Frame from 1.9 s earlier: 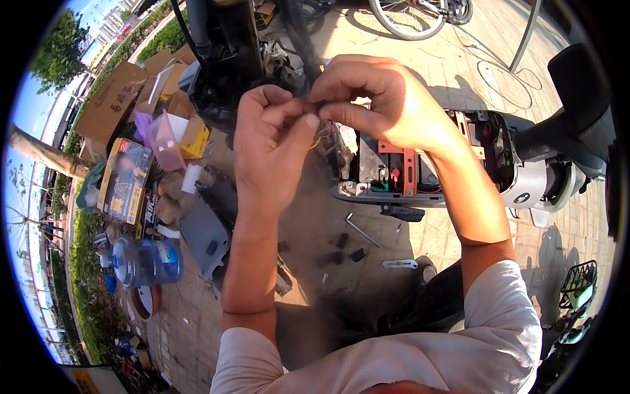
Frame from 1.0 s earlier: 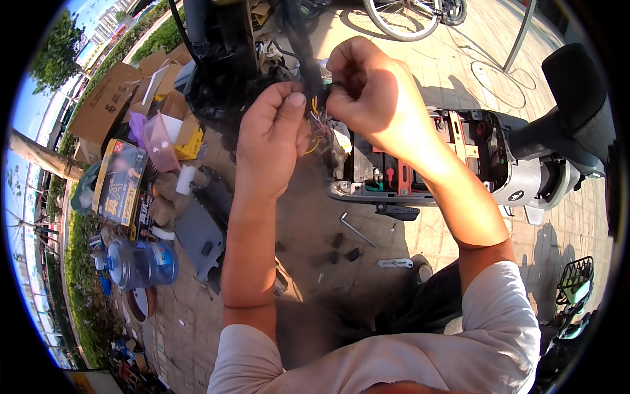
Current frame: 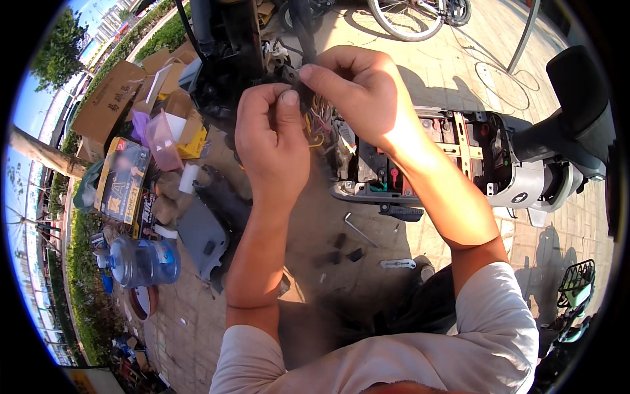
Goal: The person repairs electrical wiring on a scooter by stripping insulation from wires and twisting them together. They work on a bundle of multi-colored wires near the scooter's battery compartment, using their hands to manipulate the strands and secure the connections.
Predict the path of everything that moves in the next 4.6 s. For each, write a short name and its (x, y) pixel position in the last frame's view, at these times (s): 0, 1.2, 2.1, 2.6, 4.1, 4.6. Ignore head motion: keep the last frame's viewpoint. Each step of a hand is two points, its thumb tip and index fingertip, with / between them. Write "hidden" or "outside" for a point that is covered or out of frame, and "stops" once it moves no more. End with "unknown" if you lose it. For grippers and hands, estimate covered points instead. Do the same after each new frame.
multi-colored wire bundle: (314, 106) (319, 95) (322, 94) (315, 84) stops
black cloth tape strip: (300, 89) (319, 83) (341, 78) (331, 86) (325, 85) (324, 87)
left hand: (289, 91)/(287, 96) (314, 93)/(315, 75) (300, 82)/(316, 74) (320, 83)/(309, 68) (322, 92)/(316, 68) (328, 101)/(320, 65)
right hand: (307, 72)/(318, 86) (329, 81)/(326, 75) (355, 79)/(366, 81) (341, 91)/(340, 88) (342, 96)/(337, 86) (347, 104)/(340, 95)

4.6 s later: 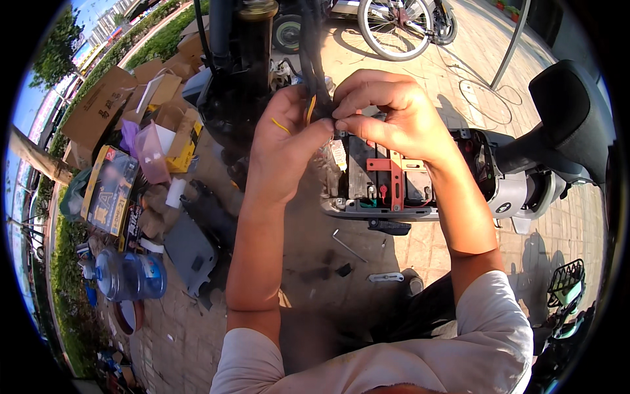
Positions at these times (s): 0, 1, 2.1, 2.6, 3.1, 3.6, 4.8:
multi-colored wire bundle: (317, 108) (315, 106) (311, 105) (314, 82) (325, 95) (308, 94) (309, 87)
black cloth tape strip: (329, 108) (323, 99) (270, 94) (303, 100) (332, 95) (341, 89) (323, 83)
left hand: (331, 121)/(322, 87) (313, 111)/(307, 89) (265, 103)/(263, 99) (318, 126)/(311, 110) (322, 109)/(321, 93) (309, 102)/(297, 77) (311, 107)/(298, 81)
right hand: (349, 125)/(344, 117) (334, 106)/(333, 95) (319, 81)/(316, 83) (309, 114)/(321, 106) (348, 91)/(350, 95) (366, 82)/(363, 85) (355, 105)/(346, 93)

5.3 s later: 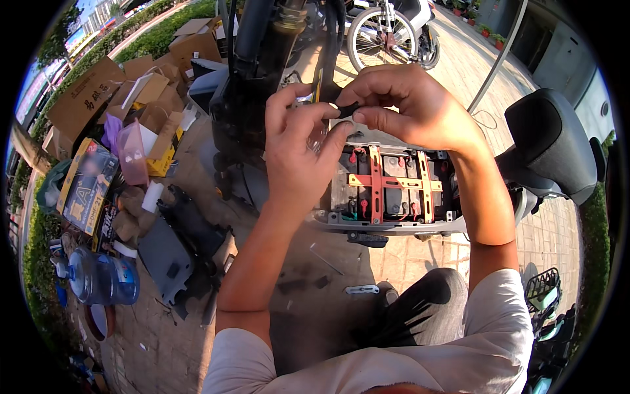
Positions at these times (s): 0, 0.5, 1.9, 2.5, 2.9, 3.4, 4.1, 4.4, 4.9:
multi-colored wire bundle: (324, 91) (330, 95) (314, 102) (309, 100) (313, 101) (317, 92) (326, 96) (327, 76) (322, 99)
black cloth tape strip: (346, 109) (341, 93) (323, 87) (294, 86) (269, 76) (283, 69) (320, 75) (362, 55) (341, 67)
left hand: (344, 127)/(331, 115) (336, 119)/(324, 104) (299, 86)/(313, 82) (299, 92)/(304, 87) (260, 81)/(251, 81) (279, 63)/(279, 51) (325, 87)/(316, 75) (324, 90)/(313, 88) (306, 100)/(307, 80)
right hand: (356, 116)/(350, 107) (345, 92)/(346, 81) (330, 99)/(335, 85) (329, 94)/(324, 76) (328, 91)/(339, 97) (339, 82)/(346, 71) (339, 76)/(344, 69) (382, 44)/(381, 55) (362, 64)/(361, 80)

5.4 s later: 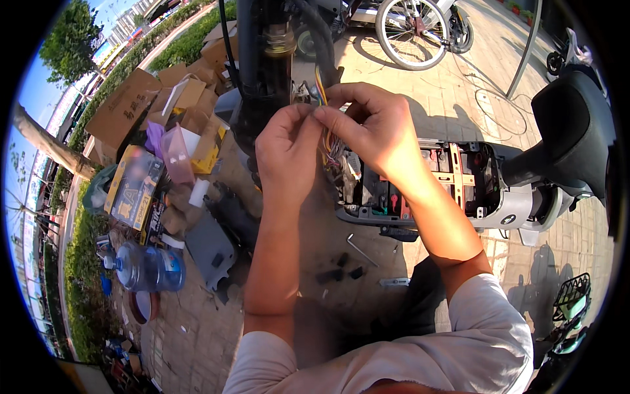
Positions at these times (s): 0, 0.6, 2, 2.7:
multi-colored wire bundle: (324, 103) (325, 122) (324, 118) hidden
left hand: (316, 115)/(316, 109) (303, 149)/(310, 126) (316, 126)/(308, 115) (240, 219)/(253, 195)
right hand: (330, 110)/(334, 99) (334, 108)/(332, 95) (331, 123)/(339, 104) (419, 253)/(422, 246)

